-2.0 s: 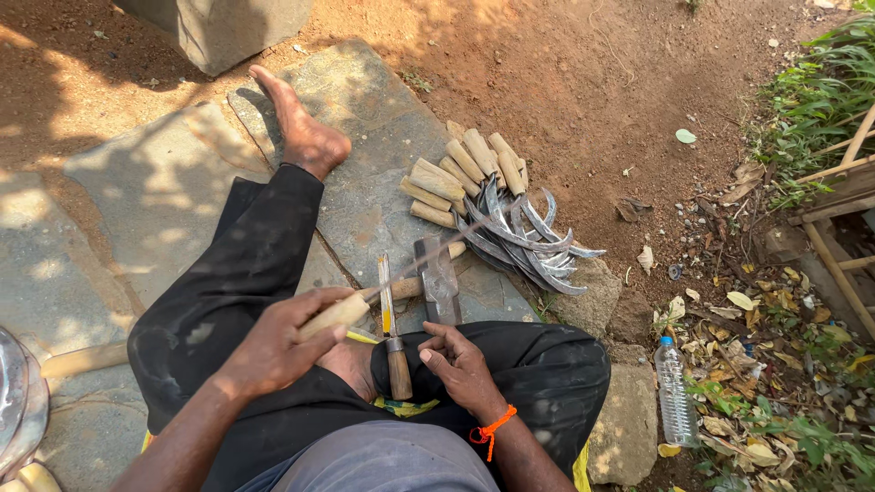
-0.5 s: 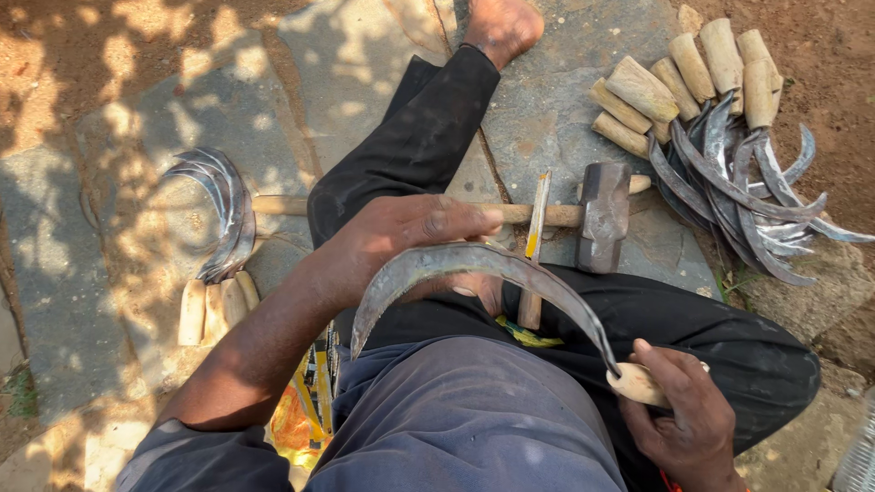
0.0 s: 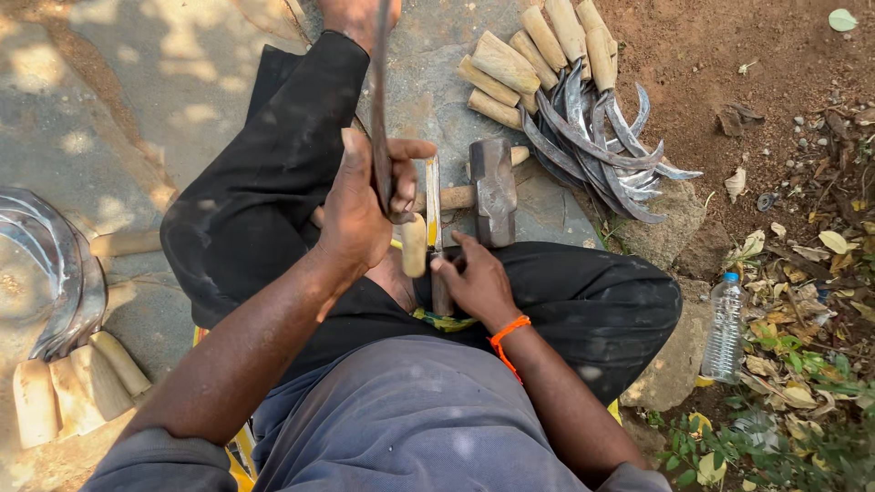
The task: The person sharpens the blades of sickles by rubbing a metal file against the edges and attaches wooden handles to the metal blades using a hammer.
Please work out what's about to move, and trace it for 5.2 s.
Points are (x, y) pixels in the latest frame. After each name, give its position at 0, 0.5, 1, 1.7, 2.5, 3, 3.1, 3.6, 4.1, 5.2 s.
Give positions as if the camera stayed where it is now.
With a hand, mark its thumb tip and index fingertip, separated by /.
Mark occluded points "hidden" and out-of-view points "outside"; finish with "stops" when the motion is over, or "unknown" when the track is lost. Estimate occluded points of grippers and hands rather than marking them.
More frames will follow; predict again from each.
curved sickle with wooden handle: (381, 137) (435, 208) (427, 189) (426, 196) (397, 161) stops
metal file with wooden handle: (436, 235) (577, 253) (550, 199) (537, 211) (494, 210) (473, 199) (463, 187) (479, 211) (477, 201) (466, 188)
left hand: (350, 140)/(428, 159) (453, 206)/(430, 199) (438, 178)/(420, 171) (441, 186)/(418, 180) (460, 196)/(440, 192) (461, 195)/(443, 193) (460, 193)/(441, 191) (455, 194)/(438, 191) (466, 193)/(443, 192) (464, 194)/(445, 191)
right hand: (435, 260)/(453, 223) (551, 287)/(564, 257) (541, 275)/(559, 223) (547, 266)/(559, 216) (515, 238)/(504, 206) (494, 231)/(487, 201) (484, 221)/(477, 190) (496, 246)/(488, 209) (497, 237)/(493, 205) (487, 228)/(481, 195)

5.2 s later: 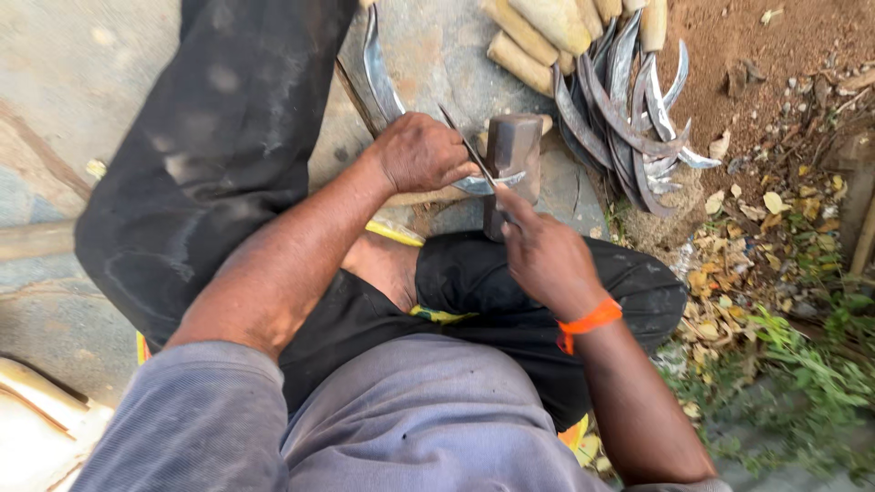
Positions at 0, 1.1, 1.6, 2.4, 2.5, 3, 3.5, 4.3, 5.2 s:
curved sickle with wooden handle: (391, 113) (396, 98) (408, 105) (406, 100) (409, 103) (409, 100) (408, 95) (410, 112) (401, 106)
metal file with wooden handle: (489, 179) (491, 179) (497, 179) (509, 180) (514, 196) (528, 221) (509, 166) (494, 168) (514, 215)
right hand: (515, 237)/(510, 193) (512, 241)/(515, 196) (507, 244)/(513, 199) (517, 241)/(523, 196) (521, 257)/(527, 210) (532, 267)/(533, 222) (519, 229)/(521, 188) (505, 229)/(510, 183) (526, 266)/(529, 219)

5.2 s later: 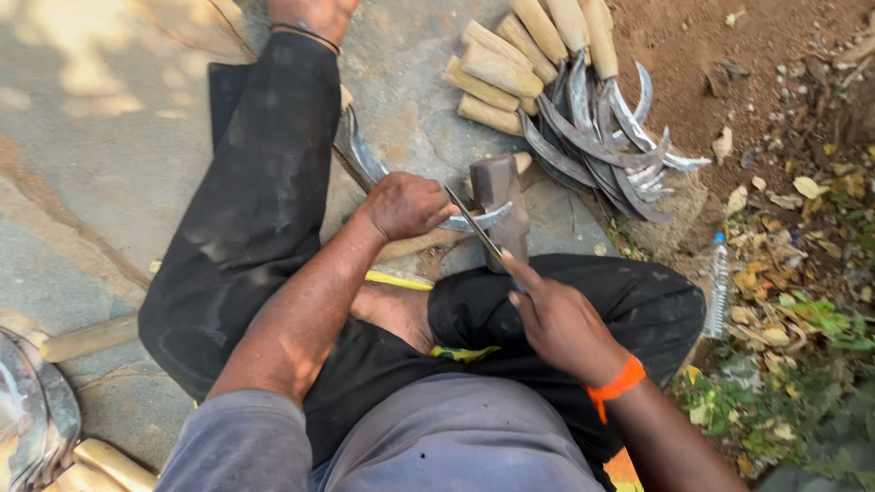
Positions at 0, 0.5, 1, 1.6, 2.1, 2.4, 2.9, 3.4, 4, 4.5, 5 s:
curved sickle with wooden handle: (376, 174) (373, 175) (377, 178) (377, 179) (375, 181) (375, 179) (375, 182) (372, 182) (381, 186) (377, 186) (445, 226)
metal file with wooden handle: (489, 245) (487, 233) (501, 253) (467, 215) (484, 245) (464, 222) (471, 228) (463, 221) (486, 247) (454, 213) (465, 223)
right hand: (512, 290)/(505, 246) (520, 292)/(512, 246) (525, 302)/(515, 258) (492, 268)/(484, 225) (509, 293)/(499, 247) (493, 278)/(485, 234) (499, 279)/(493, 237) (493, 279)/(484, 234) (508, 292)/(499, 250) (478, 262)/(470, 220) (493, 273)/(484, 232)

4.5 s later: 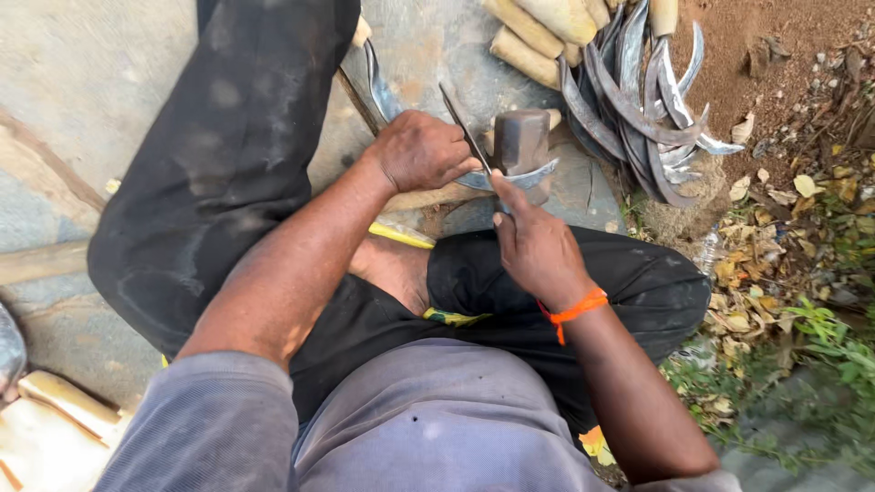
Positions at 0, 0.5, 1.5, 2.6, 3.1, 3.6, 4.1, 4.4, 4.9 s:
curved sickle with wooden handle: (392, 113) (461, 173) (464, 173) (467, 177) stops
metal file with wooden handle: (483, 161) (489, 175) (501, 198) (480, 159) (488, 168) (488, 157) (511, 207) (487, 165) (510, 206)
right hand: (499, 221)/(499, 173) (510, 234)/(509, 188) (525, 264)/(522, 211) (499, 233)/(499, 177) (509, 238)/(508, 186) (510, 237)/(512, 182) (527, 270)/(527, 210) (509, 241)/(510, 186) (530, 277)/(528, 218)

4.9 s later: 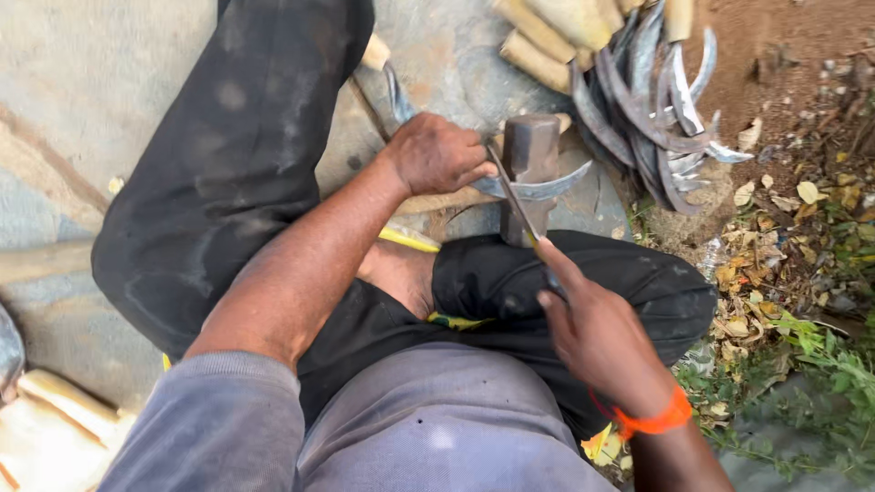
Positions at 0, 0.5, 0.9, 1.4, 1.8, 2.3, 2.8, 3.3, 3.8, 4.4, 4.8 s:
metal file with wooden handle: (524, 219) (516, 207) (522, 206) (531, 229) (528, 223) (508, 170) (510, 177) (523, 222) (519, 195) (516, 197) (517, 205)
right hand: (543, 289)/(542, 231) (533, 268)/(533, 217) (541, 276)/(543, 221) (548, 293)/(547, 236) (541, 285)/(542, 230) (517, 241)/(525, 190) (516, 249)/(524, 193) (531, 289)/(540, 229) (528, 268)/(538, 212) (528, 264)/(533, 209) (527, 269)/(531, 217)

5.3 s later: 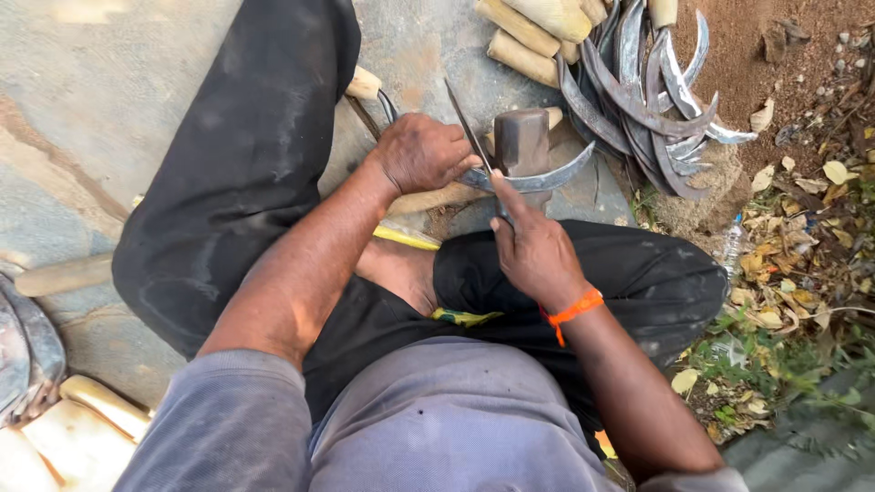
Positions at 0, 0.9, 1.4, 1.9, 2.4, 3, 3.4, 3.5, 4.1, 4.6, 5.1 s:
curved sickle with wooden handle: (474, 176) (467, 173) (469, 171) (466, 171) (465, 173) (459, 173) (457, 170) (456, 169) (457, 167) (441, 125) (535, 145)
metal file with wooden handle: (481, 156) (498, 194) (479, 151) (488, 183) (501, 213) (465, 151) (469, 154) (494, 206) (457, 160) (660, 125) (662, 134)
left hand: (472, 159)/(452, 152) (470, 161)/(441, 155) (473, 159)/(445, 153) (468, 158)/(444, 153) (465, 159)/(441, 153) (460, 159)/(439, 152) (458, 155)/(430, 148) (457, 156)/(430, 150) (451, 152)/(426, 147) (360, 59)/(381, 22) (442, 201)/(430, 166)
right hand: (496, 226)/(499, 171) (515, 253)/(514, 205) (494, 224)/(497, 172) (505, 250)/(506, 195) (518, 273)/(516, 219) (486, 224)/(486, 172) (486, 227)/(487, 172) (510, 267)/(507, 208) (483, 225)/(481, 173) (626, 177)/(638, 146) (643, 175)/(646, 145)

